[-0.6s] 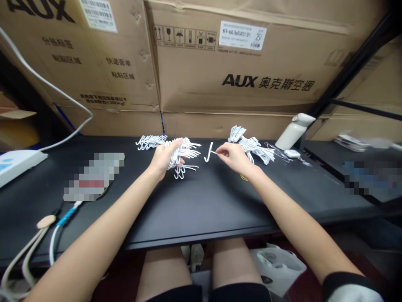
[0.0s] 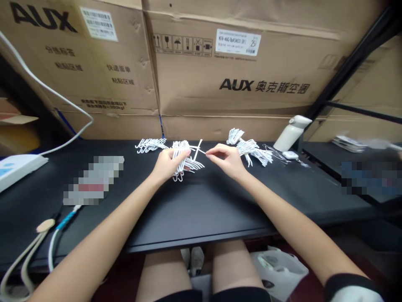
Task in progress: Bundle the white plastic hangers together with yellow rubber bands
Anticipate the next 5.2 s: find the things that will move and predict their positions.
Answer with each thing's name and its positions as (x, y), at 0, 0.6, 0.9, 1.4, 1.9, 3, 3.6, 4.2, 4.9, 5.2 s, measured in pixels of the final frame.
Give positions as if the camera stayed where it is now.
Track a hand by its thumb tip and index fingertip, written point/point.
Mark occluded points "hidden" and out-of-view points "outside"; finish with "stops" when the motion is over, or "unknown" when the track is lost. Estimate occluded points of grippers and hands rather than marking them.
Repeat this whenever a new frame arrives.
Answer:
bundle of white plastic hangers: (183, 159) (184, 160) (185, 161) (169, 155) (170, 155) (183, 161) (183, 161) (186, 163) (186, 162) (190, 165)
white plastic hanger: hidden hidden hidden (181, 170) (195, 166) (203, 151) (198, 155) (194, 159) hidden hidden
left hand: (191, 152)/(189, 158) (193, 152)/(191, 160) (196, 156)/(192, 162) (173, 141)/(174, 144) (174, 142)/(175, 146) (193, 154)/(192, 158) (194, 154)/(193, 159) (195, 155)/(193, 162) (196, 156)/(194, 162) (199, 163)/(195, 164)
right hand: (208, 155)/(207, 156) (198, 164)/(200, 160) (198, 165)/(200, 163) (195, 170)/(193, 158) (203, 169)/(198, 162) (208, 158)/(209, 158) (204, 163)/(204, 163) (201, 167)/(199, 167) (199, 162)/(197, 165) (198, 167)/(198, 167)

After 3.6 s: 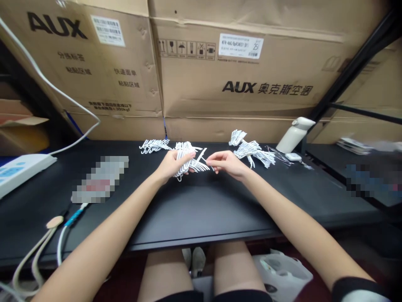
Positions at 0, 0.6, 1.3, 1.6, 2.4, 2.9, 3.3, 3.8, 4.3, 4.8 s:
bundle of white plastic hangers: (187, 162) (189, 164) (189, 162) (193, 165) (171, 153) (173, 153) (174, 154) (179, 155) (186, 159) (185, 159)
white plastic hanger: (181, 170) (181, 170) (181, 170) (181, 170) (181, 170) (181, 170) (194, 168) (204, 157) (205, 151) (203, 153)
left hand: (197, 155)/(196, 160) (198, 155)/(196, 163) (199, 156)/(197, 162) (202, 164)/(198, 165) (176, 142)/(176, 142) (178, 143)/(176, 144) (180, 143)/(177, 144) (188, 148)/(186, 149) (195, 154)/(193, 156) (194, 154)/(193, 158)
right hand: (207, 164)/(206, 164) (203, 168)/(202, 167) (202, 162)/(200, 165) (201, 167)/(201, 168) (198, 170)/(193, 163) (195, 181)/(187, 168) (203, 171)/(199, 165) (210, 162)/(209, 164) (208, 158)/(209, 160) (207, 160)/(207, 161)

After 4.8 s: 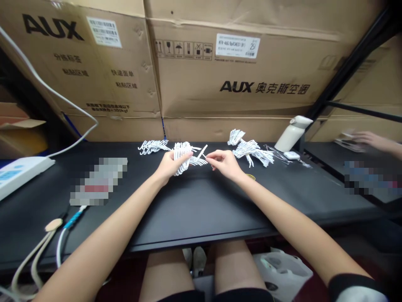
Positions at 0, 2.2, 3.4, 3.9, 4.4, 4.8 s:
bundle of white plastic hangers: (184, 159) (190, 167) (189, 167) (188, 168) stops
right hand: (206, 160)/(206, 161) (198, 173)/(198, 177) (199, 170)/(210, 179) (197, 173)/(197, 178) (196, 173)/(197, 181) (194, 177)/(193, 178)

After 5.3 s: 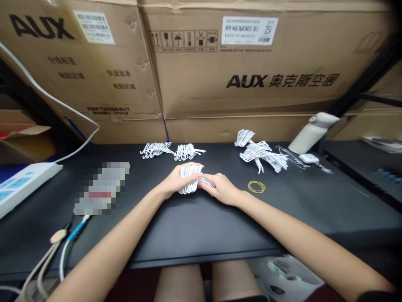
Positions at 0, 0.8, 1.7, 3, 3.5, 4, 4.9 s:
bundle of white plastic hangers: (191, 178) (186, 171) (187, 174) (191, 180) (191, 175) (190, 175) (188, 172)
yellow rubber band: (256, 186) (256, 186) (257, 174) (201, 169) (215, 161) (217, 169) (216, 171)
left hand: (203, 175)/(202, 168) (195, 162)/(194, 162) (194, 165)/(197, 163) (204, 177)/(204, 169) (203, 171)/(202, 165) (203, 168)/(202, 166) (201, 166)/(198, 160)
right hand: (199, 184)/(198, 187) (241, 179)/(244, 181) (258, 174)/(262, 175) (199, 184)/(197, 174) (216, 165)/(217, 148) (217, 164)/(221, 151) (210, 175)/(208, 165)

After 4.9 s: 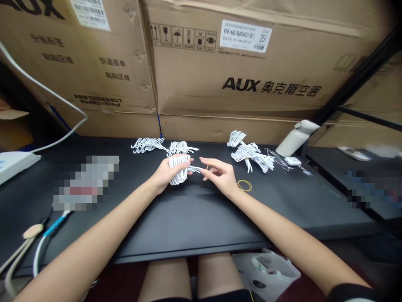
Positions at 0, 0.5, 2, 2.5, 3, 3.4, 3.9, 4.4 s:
yellow rubber band: (207, 169) (195, 167) (185, 171) (190, 172) (188, 177) (191, 180) (197, 177) (201, 173)
left hand: (193, 163)/(191, 158) (195, 166)/(195, 161) (181, 154)/(179, 153) (184, 158)/(186, 157) (184, 158)/(186, 157) (190, 161)/(189, 158) stops
right hand: (201, 172)/(200, 162) (193, 181)/(191, 172) (190, 179)/(189, 175) (192, 182)/(190, 183) (192, 185)/(190, 187) (196, 182)/(196, 182) (204, 173)/(203, 173) (208, 165)/(209, 167)

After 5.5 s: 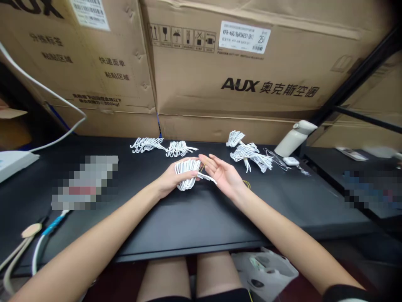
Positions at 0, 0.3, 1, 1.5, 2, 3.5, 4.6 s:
bundle of white plastic hangers: (188, 174) (188, 173) (191, 175) (194, 176) (197, 177) (202, 174) (199, 169)
left hand: (199, 174)/(199, 160) (201, 177)/(200, 160) (204, 180)/(201, 163) (204, 183)/(198, 161) (203, 189)/(201, 175) (201, 187)/(204, 173) (197, 171)/(202, 164)
right hand: (213, 159)/(212, 156) (209, 161)/(218, 156) (210, 161)/(209, 162) (197, 186)/(194, 156) (196, 188)/(194, 162) (199, 182)/(199, 161) (205, 172)/(206, 171)

